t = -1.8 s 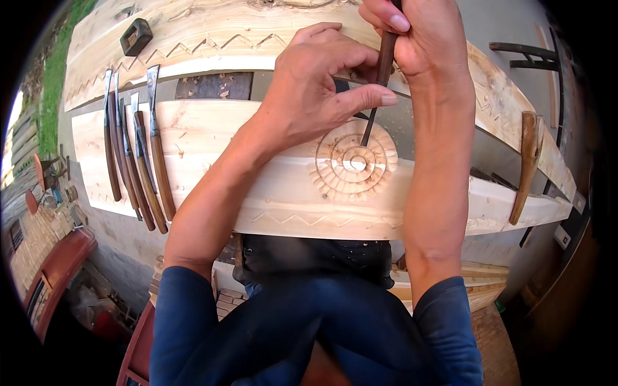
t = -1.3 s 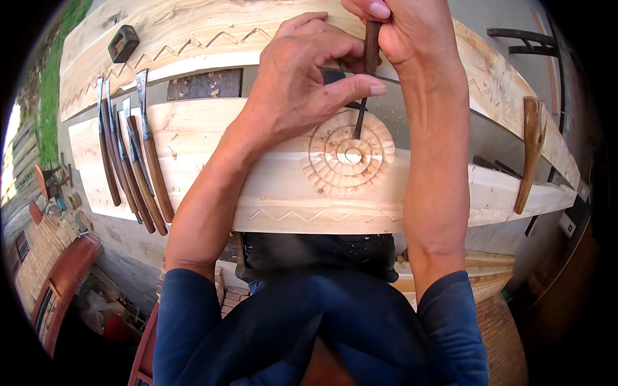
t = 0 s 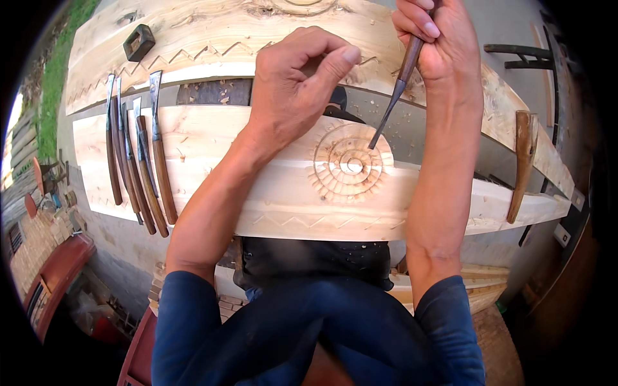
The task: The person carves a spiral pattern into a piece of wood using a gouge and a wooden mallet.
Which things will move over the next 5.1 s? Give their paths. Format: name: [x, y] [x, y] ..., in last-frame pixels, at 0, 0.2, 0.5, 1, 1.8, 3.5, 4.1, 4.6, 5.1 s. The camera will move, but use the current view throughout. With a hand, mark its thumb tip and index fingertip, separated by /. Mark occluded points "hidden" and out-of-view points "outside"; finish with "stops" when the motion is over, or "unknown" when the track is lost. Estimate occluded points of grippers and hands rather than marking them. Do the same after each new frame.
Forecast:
narrow gouge with dark wooden handle: [412, 55] [481, 68] [508, 198] [497, 233] outside [574, 194] [334, 47] [337, 65] [337, 70]
left hand: [363, 66]/[360, 68] [326, 44]/[323, 47] [303, 159]/[297, 138] [346, 237]/[343, 225] [356, 216]/[346, 210] [351, 155]/[348, 123] [346, 107]/[337, 77] stops

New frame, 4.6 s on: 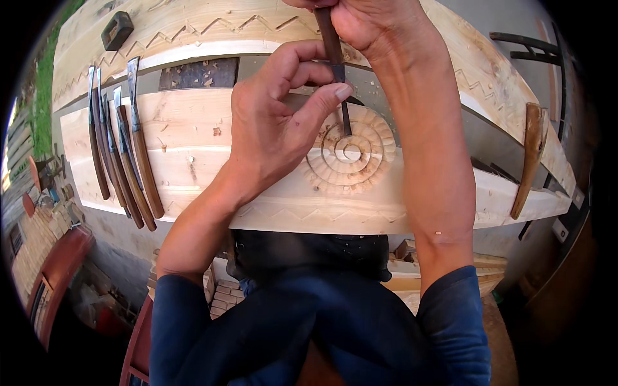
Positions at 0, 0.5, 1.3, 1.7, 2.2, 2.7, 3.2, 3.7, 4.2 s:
narrow gouge with dark wooden handle: [331, 41] [331, 47] [329, 54] [328, 49] [323, 54] [325, 57] [356, 42] [343, 43] [345, 44]
left hand: [340, 89]/[330, 61] [344, 91]/[330, 58] [335, 78]/[331, 60] [352, 70]/[345, 55] [350, 73]/[340, 65] [345, 75]/[333, 71] [355, 77]/[352, 66] [351, 77]/[346, 57] [352, 78]/[346, 57]

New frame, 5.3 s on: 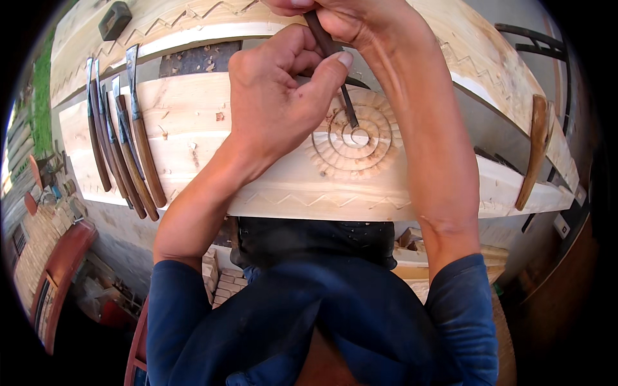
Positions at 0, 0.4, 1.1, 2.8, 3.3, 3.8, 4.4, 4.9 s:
narrow gouge with dark wooden handle: [322, 37] [357, 33] [348, 27] [346, 17] [345, 18] [320, 22] [291, 7] [260, 8]
wooden mallet: [538, 145] [538, 145] [538, 145] hidden hidden hidden [517, 96] [508, 113]
left hand: [344, 58]/[329, 58] [366, 63]/[359, 55] [358, 54]/[345, 24] [360, 51]/[350, 34] [362, 51]/[351, 35] [349, 61]/[349, 45] [327, 34]/[321, 26] [301, 36]/[293, 26]

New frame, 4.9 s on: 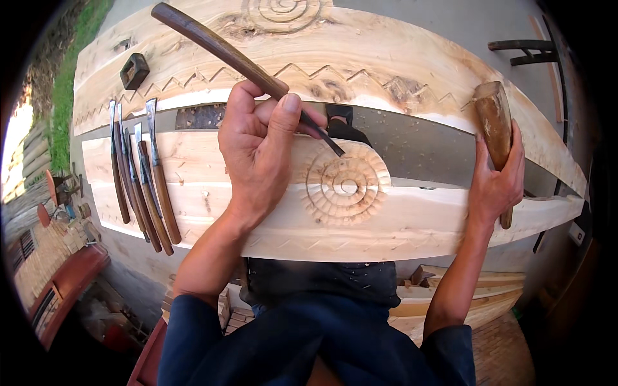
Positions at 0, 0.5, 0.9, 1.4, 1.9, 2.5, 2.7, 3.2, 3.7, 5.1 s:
narrow gouge with dark wooden handle: [256, 75] [210, 142] [237, 145] hidden hidden [219, 124] [224, 124] [225, 122] [229, 106] [236, 124]
left hand: [290, 101]/[285, 89] [249, 151]/[244, 139] [295, 170]/[282, 152] [233, 150]/[213, 146] [219, 152]/[221, 147] [121, 104]/[157, 73] [126, 93]/[167, 66] [130, 85]/[168, 66] [150, 49]/[175, 35] [147, 83]/[169, 67]
right hand: [483, 135]/[513, 119] [480, 134]/[513, 121] [262, 202]/[283, 127] [62, 55]/[73, 40] unknown

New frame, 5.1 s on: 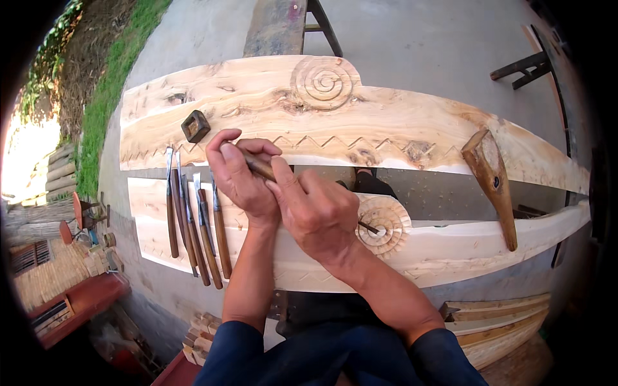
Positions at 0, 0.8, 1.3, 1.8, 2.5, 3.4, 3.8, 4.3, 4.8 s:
narrow gouge with dark wooden handle: [295, 185] [281, 187] [283, 187] [281, 193] [283, 200] [276, 205] [285, 202] [276, 208] [283, 195]
left hand: [222, 147]/[237, 134] [204, 148]/[214, 124] [206, 148]/[214, 122] [189, 154]/[222, 145] [197, 162]/[228, 159] [172, 174]/[206, 166] [184, 164]/[218, 159] [165, 185]/[202, 168] [186, 156]/[218, 154]
right hand: [278, 186]/[279, 156] [261, 189]/[268, 165] [263, 190]/[270, 165] [261, 199]/[264, 172] [271, 203]/[270, 176] [258, 211]/[259, 186] [266, 206]/[268, 180] [259, 213]/[261, 187] [267, 201]/[268, 173]

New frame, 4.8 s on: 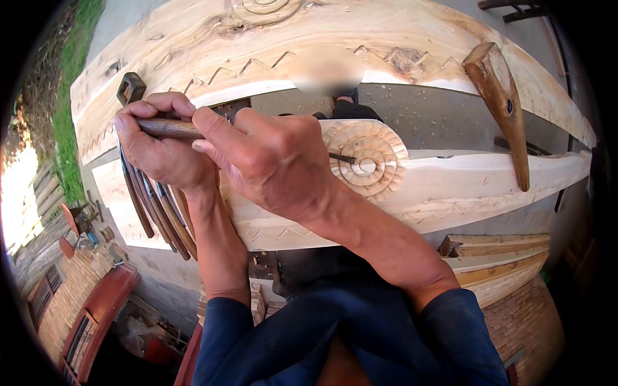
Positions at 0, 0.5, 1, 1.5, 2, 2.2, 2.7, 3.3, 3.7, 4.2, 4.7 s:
narrow gouge with dark wooden handle: [234, 139] [242, 125] [241, 194] [233, 184] [235, 186] [242, 194] [252, 205] [237, 181] [235, 177] [232, 169] [245, 156]
left hand: [112, 127]/[147, 111] [137, 99]/[171, 94] [128, 235]/[150, 197] [128, 217]/[153, 185] [130, 212]/[156, 187] [137, 224]/[163, 202] [150, 242]/[180, 226] [146, 217]/[165, 180] [139, 210]/[161, 176] [126, 191]/[146, 159] [129, 160]/[159, 142]
right hand: [212, 151]/[206, 115] [224, 137]/[216, 104] [234, 210]/[211, 181] [216, 199]/[204, 173] [216, 203]/[207, 176] [221, 213]/[211, 188] [242, 220]/[218, 202] [215, 195]/[206, 172] [206, 194]/[203, 167] [205, 184]/[205, 159] [215, 164]/[220, 146]

